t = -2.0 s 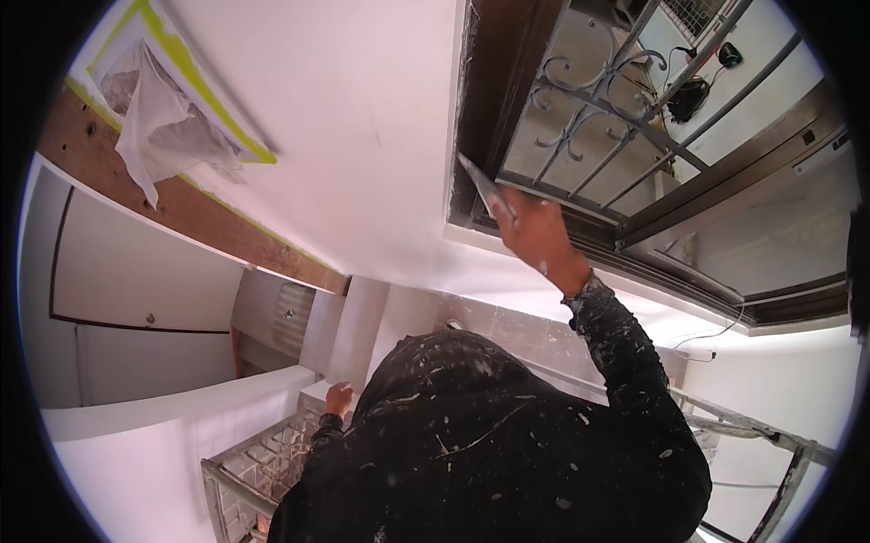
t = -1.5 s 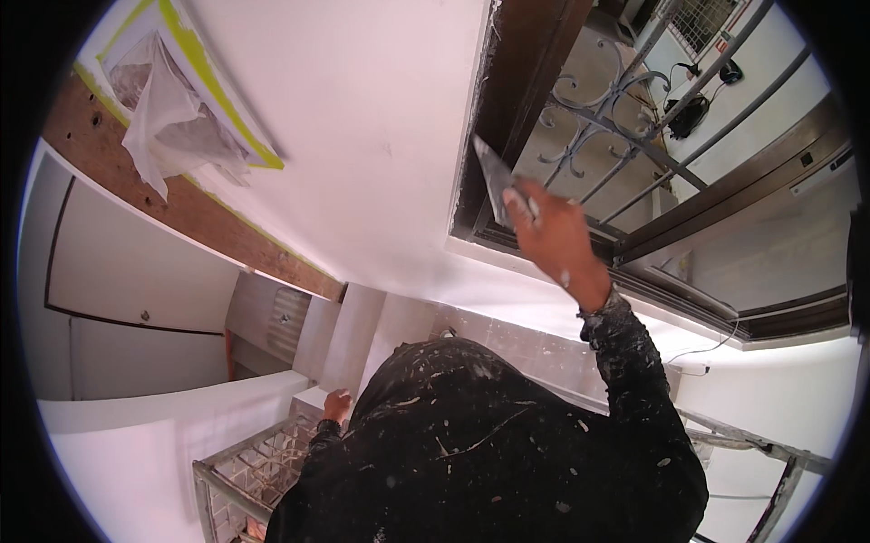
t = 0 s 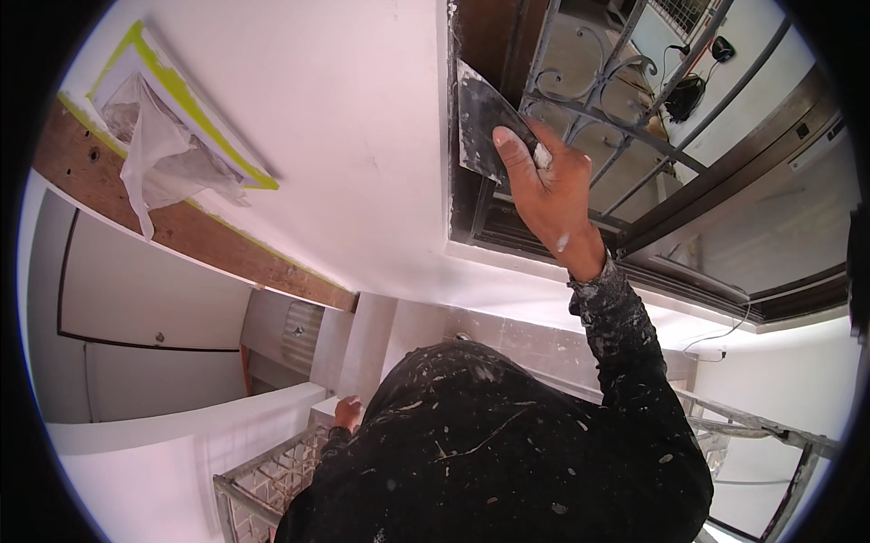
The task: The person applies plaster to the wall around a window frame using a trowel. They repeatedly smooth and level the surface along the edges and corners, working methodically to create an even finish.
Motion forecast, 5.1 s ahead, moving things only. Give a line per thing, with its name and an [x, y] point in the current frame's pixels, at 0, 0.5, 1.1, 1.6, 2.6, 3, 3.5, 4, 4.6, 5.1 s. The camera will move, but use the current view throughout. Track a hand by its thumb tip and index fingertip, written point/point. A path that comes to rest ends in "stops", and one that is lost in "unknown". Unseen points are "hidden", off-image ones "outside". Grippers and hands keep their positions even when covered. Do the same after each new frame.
dark flat plaster scraper: [489, 129] [494, 105] [492, 150] [493, 161] [487, 102] [484, 104] [504, 121] [492, 155] [477, 209] [482, 185]
left hand: [360, 403]/[361, 399] [362, 402]/[362, 397] [361, 403]/[359, 404] [362, 405]/[361, 406] [358, 380]/[355, 381] [371, 388]/[368, 388] [376, 404]/[370, 403] [375, 398]/[374, 399] [369, 398]/[368, 397] [366, 403]/[365, 398]
right hand: [494, 139]/[499, 129] [499, 115]/[517, 107] [503, 160]/[514, 154] [502, 171]/[511, 163] [503, 128]/[505, 107] [506, 110]/[509, 88] [514, 156]/[521, 140] [501, 180]/[509, 167] [483, 215]/[488, 195] [491, 208]/[496, 193]

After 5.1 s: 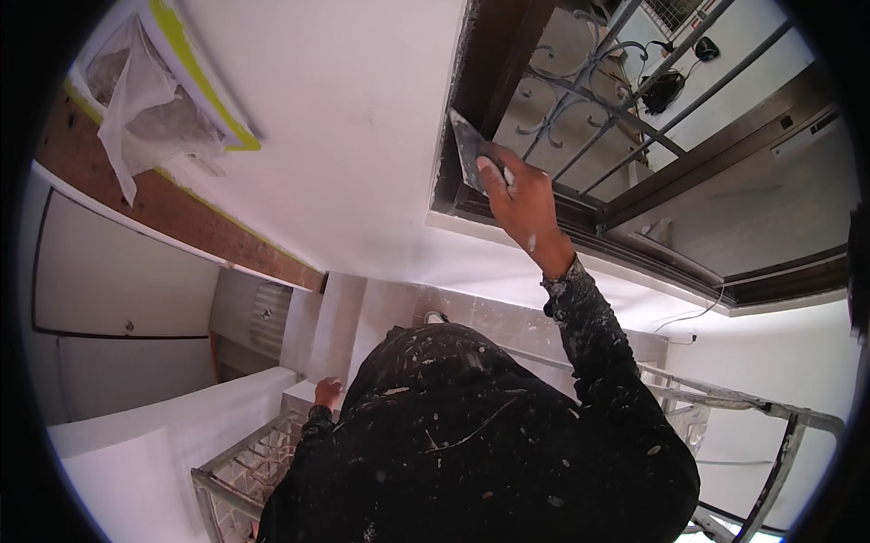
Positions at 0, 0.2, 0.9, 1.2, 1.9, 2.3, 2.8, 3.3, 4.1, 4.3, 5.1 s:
dark flat plaster scraper: [473, 152] [477, 157] [472, 166] [453, 163] [467, 160] [463, 149] [495, 183] [504, 163] [458, 172] [461, 168] [468, 141]
left hand: [341, 385]/[340, 380] [338, 385]/[337, 378] [338, 388]/[338, 382] [339, 393]/[338, 391] [332, 388]/[331, 384] [345, 356]/[345, 353] [470, 235]/[461, 194] [502, 218]/[490, 159] [477, 233]/[447, 172] [477, 230]/[451, 166] [491, 216]/[459, 138]
right hand: [482, 174]/[486, 161] [486, 167]/[491, 153] [482, 173]/[485, 159] [454, 188]/[461, 158] [459, 185]/[473, 153] [464, 176]/[474, 144] [503, 188]/[509, 165] [500, 185]/[506, 154] [457, 201]/[460, 159] [459, 197]/[462, 157] [466, 174]/[469, 132]

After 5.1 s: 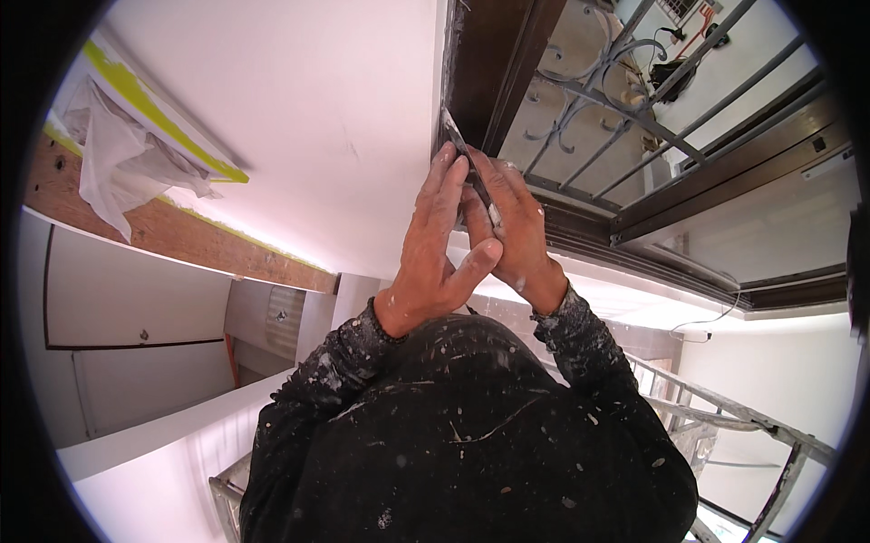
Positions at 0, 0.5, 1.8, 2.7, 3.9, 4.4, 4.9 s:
dark flat plaster scraper: [468, 160] [483, 151] [557, 25] [617, 2] hidden hidden hidden
left hand: [494, 247]/[456, 159] [510, 258]/[473, 152] [600, 120]/outside outside unknown
right hand: [467, 196]/[469, 149] [479, 191]/[485, 140] [574, 40]/[571, 16] [647, 10]/outside unknown

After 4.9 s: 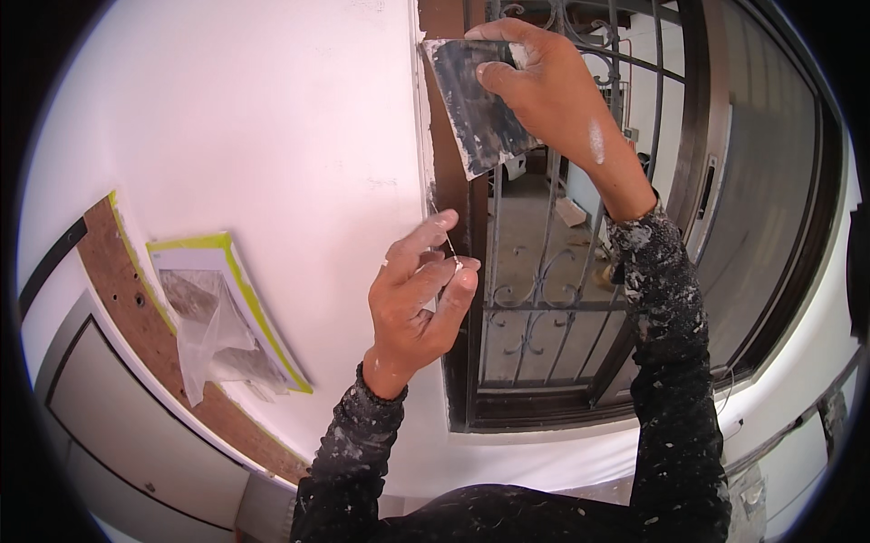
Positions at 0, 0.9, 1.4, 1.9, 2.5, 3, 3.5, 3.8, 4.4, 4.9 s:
dark flat plaster scraper: [476, 103] [484, 111] [483, 124] [484, 126] [486, 127] [487, 117] [474, 139] [481, 138] [489, 154] [492, 135]
thin strip of plaster-coated tape: [453, 255] [457, 273] [462, 281] [461, 282] [453, 288] [458, 292] [456, 296] [456, 301] [454, 308] [455, 309]
left hand: [471, 272]/[468, 266] [476, 282]/[475, 276] [478, 291]/[479, 284] [483, 294]/[477, 285] [472, 295]/[471, 289] [476, 300]/[475, 295] [474, 305]/[473, 299] [473, 312]/[469, 308] [476, 317]/[463, 320] [472, 318]/[461, 322]
right hand: [484, 73]/[478, 49] [488, 77]/[473, 50] [485, 82]/[469, 51] [499, 82]/[471, 51] [495, 90]/[467, 61] [501, 98]/[473, 73] [495, 103]/[466, 73] [495, 104]/[467, 79] [502, 115]/[474, 86] [506, 122]/[476, 98]

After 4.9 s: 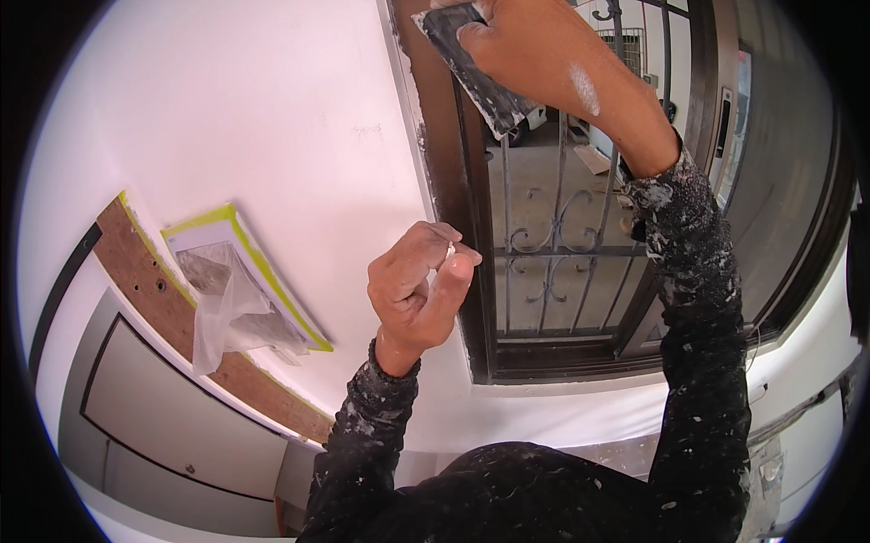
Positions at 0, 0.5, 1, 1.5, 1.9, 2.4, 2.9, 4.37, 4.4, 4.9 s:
dark flat plaster scraper: [472, 68] [465, 112] [468, 137] [475, 151] [497, 137] [466, 62] [463, 79] [467, 134] [468, 136] [467, 119]
left hand: [465, 257]/[457, 264] [472, 257]/[461, 265] [469, 264]/[459, 272] [473, 270]/[467, 277] [519, 387]/[513, 373] [497, 144]/[451, 72] [486, 148]/[447, 81] [501, 199]/[460, 134] [502, 202]/[461, 138] [500, 195]/[458, 131]
right hand: [482, 52]/[452, 35] [474, 69]/[446, 43] [483, 101]/[462, 77] [482, 127]/[461, 100] [504, 112]/[489, 77] [466, 55]/[454, 22] [465, 62]/[444, 30] [465, 117]/[450, 82] [466, 124]/[452, 92] [467, 113]/[453, 79]

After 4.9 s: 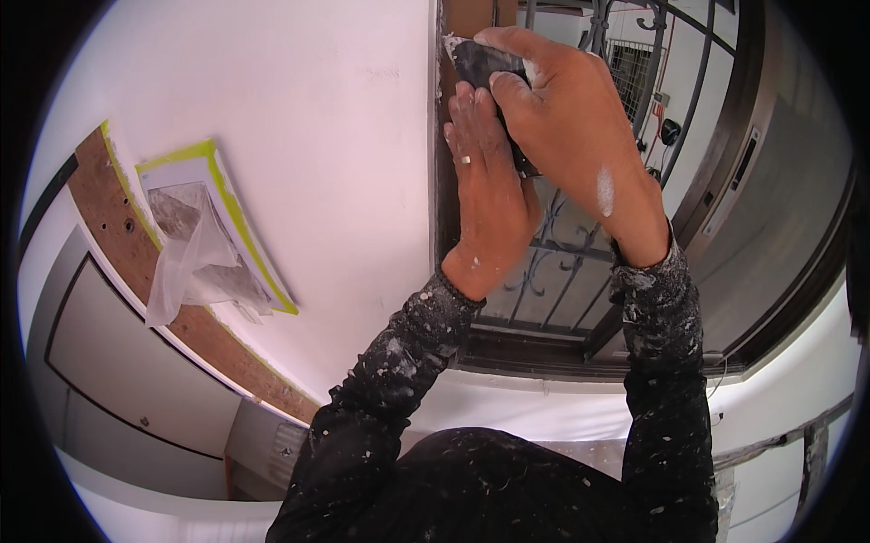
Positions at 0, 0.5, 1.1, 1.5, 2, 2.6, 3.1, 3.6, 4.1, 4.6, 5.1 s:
dark flat plaster scraper: [496, 87] [488, 96] [485, 132] [508, 155] outside [508, 29] [501, 106] [497, 133] outside [511, 10] [505, 66]
left hand: [508, 176]/[481, 98] [511, 181]/[480, 106] [524, 207]/[482, 144] [504, 221]/[481, 153] [535, 56]/outside [540, 104]/[484, 17] [547, 176]/[480, 103] [547, 192]/[486, 124] [558, 58]/outside [554, 93]/[486, 3] [548, 146]/[483, 63]
right hand: [503, 79]/[492, 41] [497, 97]/[487, 57] [494, 140]/[485, 105] [526, 165]/[521, 123] outside [520, 25]/outside [516, 120]/[514, 84] [515, 142]/[515, 104] outside [535, 2]/outside [522, 67]/[514, 37]

